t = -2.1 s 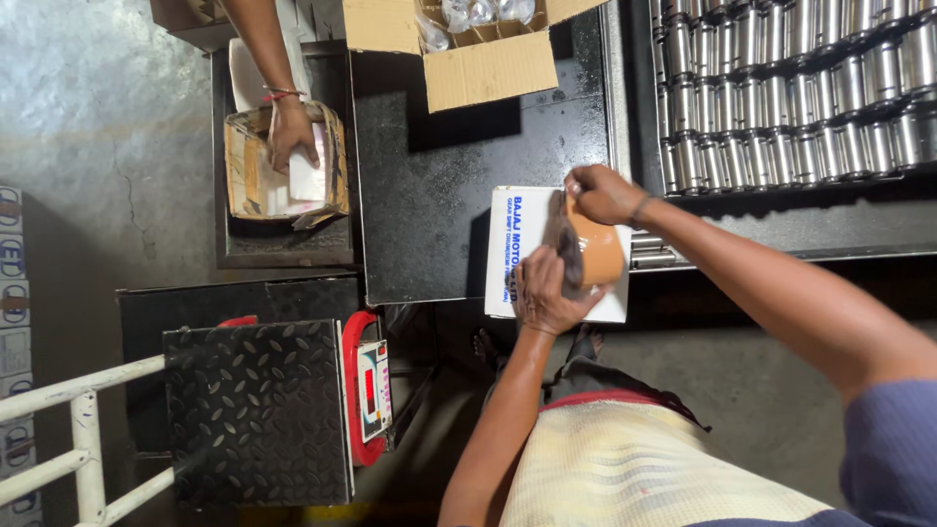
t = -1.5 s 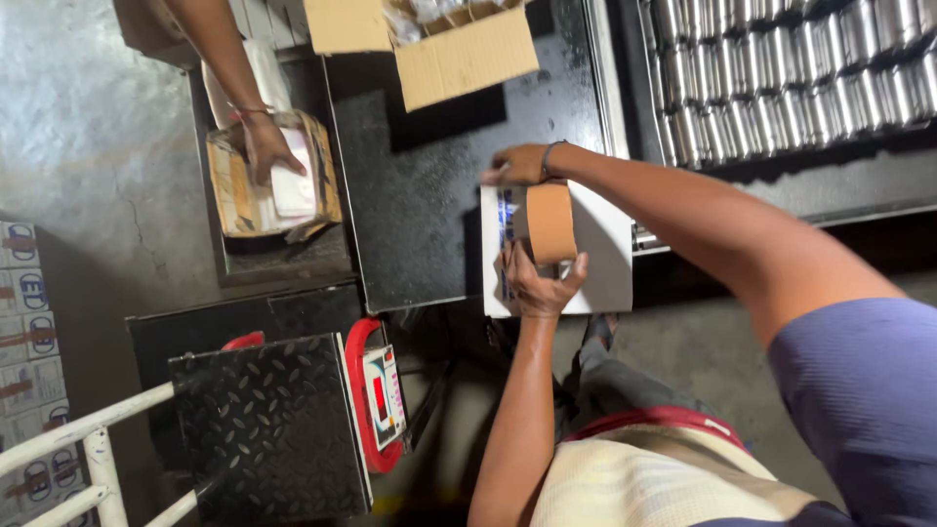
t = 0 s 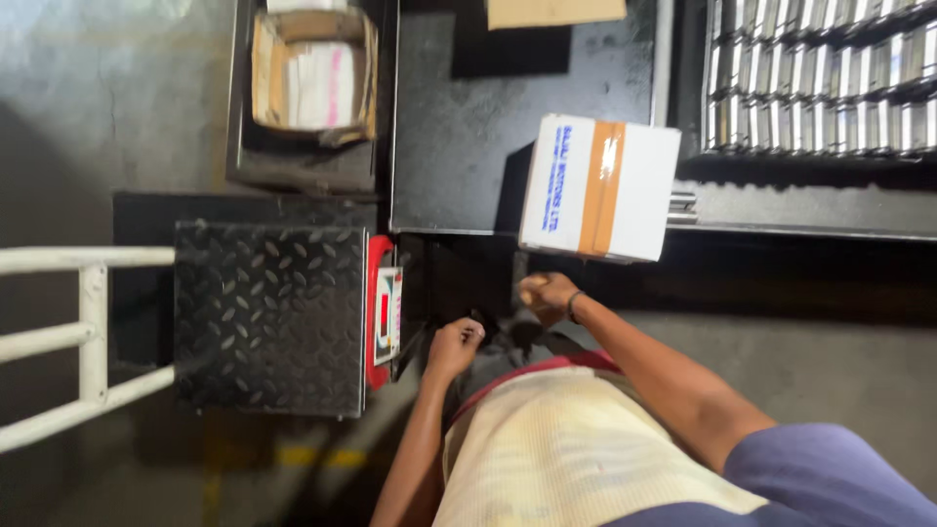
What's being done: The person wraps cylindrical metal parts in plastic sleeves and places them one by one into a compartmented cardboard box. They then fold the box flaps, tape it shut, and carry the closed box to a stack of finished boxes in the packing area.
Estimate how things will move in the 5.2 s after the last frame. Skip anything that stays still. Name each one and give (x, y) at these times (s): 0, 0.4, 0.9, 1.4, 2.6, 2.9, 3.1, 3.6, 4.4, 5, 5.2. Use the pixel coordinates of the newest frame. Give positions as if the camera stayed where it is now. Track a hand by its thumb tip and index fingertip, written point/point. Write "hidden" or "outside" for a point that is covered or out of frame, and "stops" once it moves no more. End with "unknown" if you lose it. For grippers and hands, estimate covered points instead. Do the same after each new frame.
white printed carton: (600, 190) (600, 190) (614, 204) (347, 304) (417, 356) (646, 510) outside outside outside outside outside
brown tape roll: (536, 288) (445, 203) stops
left hand: (482, 334)/(481, 332) (514, 282)/(515, 280) (554, 273)/(562, 281) (385, 365)/(378, 375) (429, 379)/(423, 349) (671, 488)/(634, 462) (810, 515)/(756, 506) outside outside outside outside
right hand: (520, 297)/(531, 291) (484, 221)/(477, 213) (682, 111)/(646, 138) (333, 154)/(334, 166) (306, 307)/(306, 314) (524, 502)/(533, 500) outside outside outside outside outside

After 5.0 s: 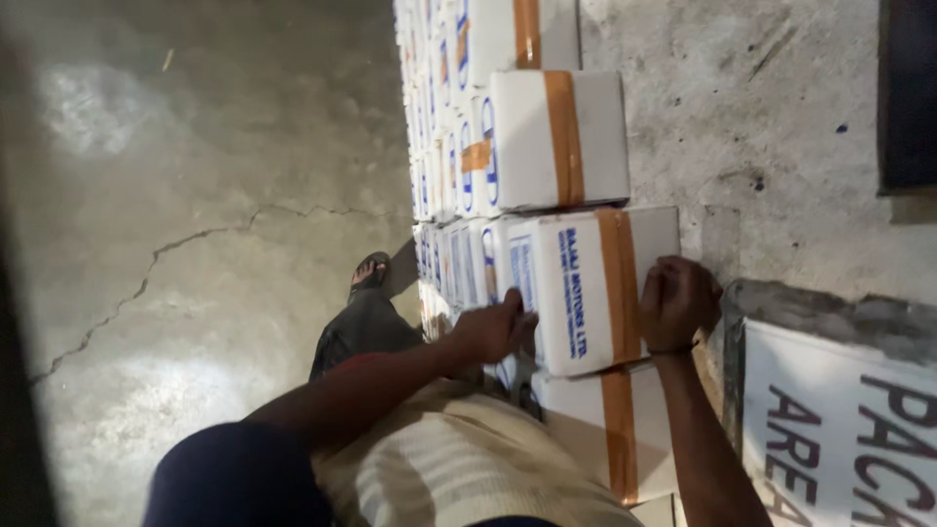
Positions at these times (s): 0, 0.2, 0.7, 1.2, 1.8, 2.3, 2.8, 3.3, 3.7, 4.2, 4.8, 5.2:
white printed carton: (597, 290) (601, 258) hidden hidden hidden hidden hidden hidden hidden hidden hidden hidden
left hand: (529, 315)/(513, 308) (464, 293)/(453, 287) outside outside outside outside outside outside outside outside outside outside
right hand: (661, 266)/(664, 262) (666, 236)/(672, 235) (325, 328)/(327, 320) outside outside outside outside outside outside outside outside outside

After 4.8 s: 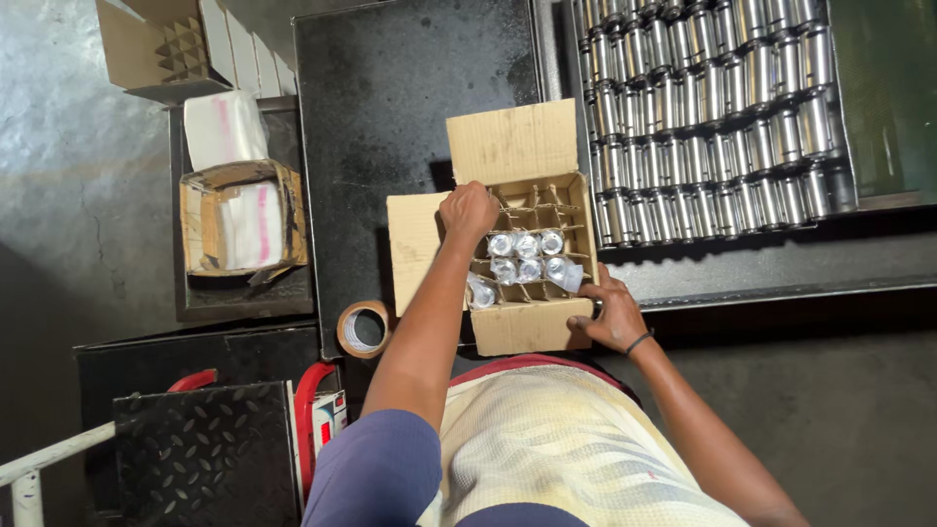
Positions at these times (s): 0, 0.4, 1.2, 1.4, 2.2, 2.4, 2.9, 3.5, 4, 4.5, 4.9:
open cardboard box with dividers: (527, 246) (521, 247) (558, 244) (560, 248) (548, 245) (521, 242) stops
bunch of plastic sleeves: (252, 224) (252, 224) (252, 224) (275, 222) (286, 216) (272, 202) (459, 262) (608, 399) (608, 337) (559, 302) (540, 269)
left hand: (492, 194)/(479, 202) (489, 189)/(483, 204) (297, 246)/(294, 240) (291, 237)/(266, 230) (303, 228)/(292, 228) (293, 220)/(289, 218) (494, 290)/(493, 277) (558, 394)/(573, 339) (542, 322)/(552, 293) (575, 285)/(584, 287) (563, 231)/(568, 244)
right hand: (573, 324)/(580, 296) (571, 325)/(578, 297) (636, 323)/(639, 301) (649, 331)/(647, 303) (645, 327)/(649, 302) (631, 313)/(644, 298) (507, 284)/(517, 261) (635, 379)/(626, 330) (633, 348)/(623, 329) (558, 328)/(553, 308) (552, 289)/(548, 278)

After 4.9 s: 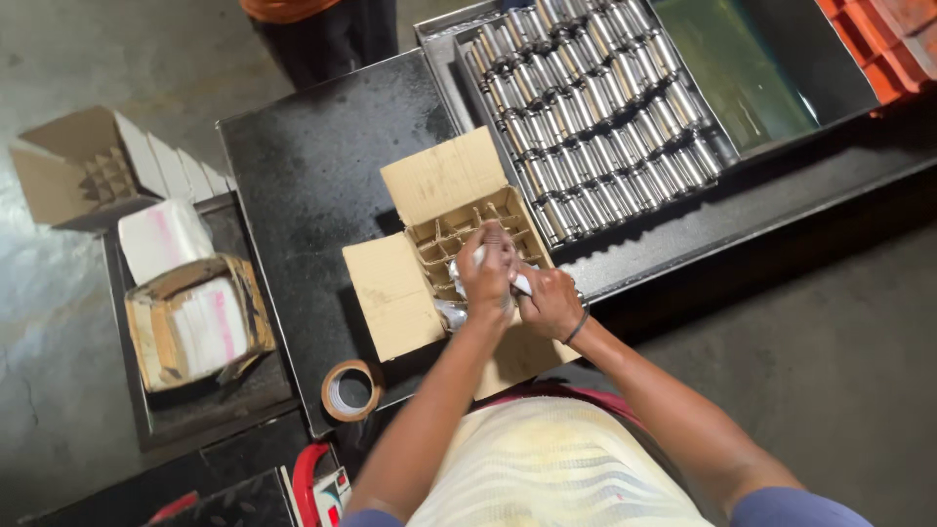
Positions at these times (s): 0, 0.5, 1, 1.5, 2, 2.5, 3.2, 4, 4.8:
bunch of plastic sleeves: (501, 272) (538, 312) (551, 298) (564, 256) (543, 258) (476, 362) (489, 327) (481, 292) (470, 353)
clear plastic sleeve: hidden hidden (607, 247) (592, 262) (562, 253) (547, 298) hidden hidden hidden
steel cylinder: hidden hidden hidden (620, 207) (601, 242) (572, 300) hidden hidden hidden
clear plastic sleeve: hidden hidden hidden hidden hidden hidden (537, 292) (510, 278) (503, 293)
steel cylinder: hidden hidden hidden hidden hidden hidden hidden (551, 237) (508, 294)
left hand: (511, 236)/(520, 249) (524, 276)/(530, 259) (551, 260)/(556, 263) (574, 255)/(565, 258) (557, 252)/(551, 257) (464, 318)/(465, 320) (498, 284)/(499, 283) (499, 280)/(489, 288) (460, 305)/(464, 316)
right hand: (519, 298)/(513, 289) (571, 259)/(568, 266) (621, 224)/(618, 235) (615, 233)/(615, 189) (623, 227)/(621, 236) (565, 316)/(561, 286) (542, 270)/(553, 278) (567, 242)/(564, 257) (511, 306)/(507, 290)

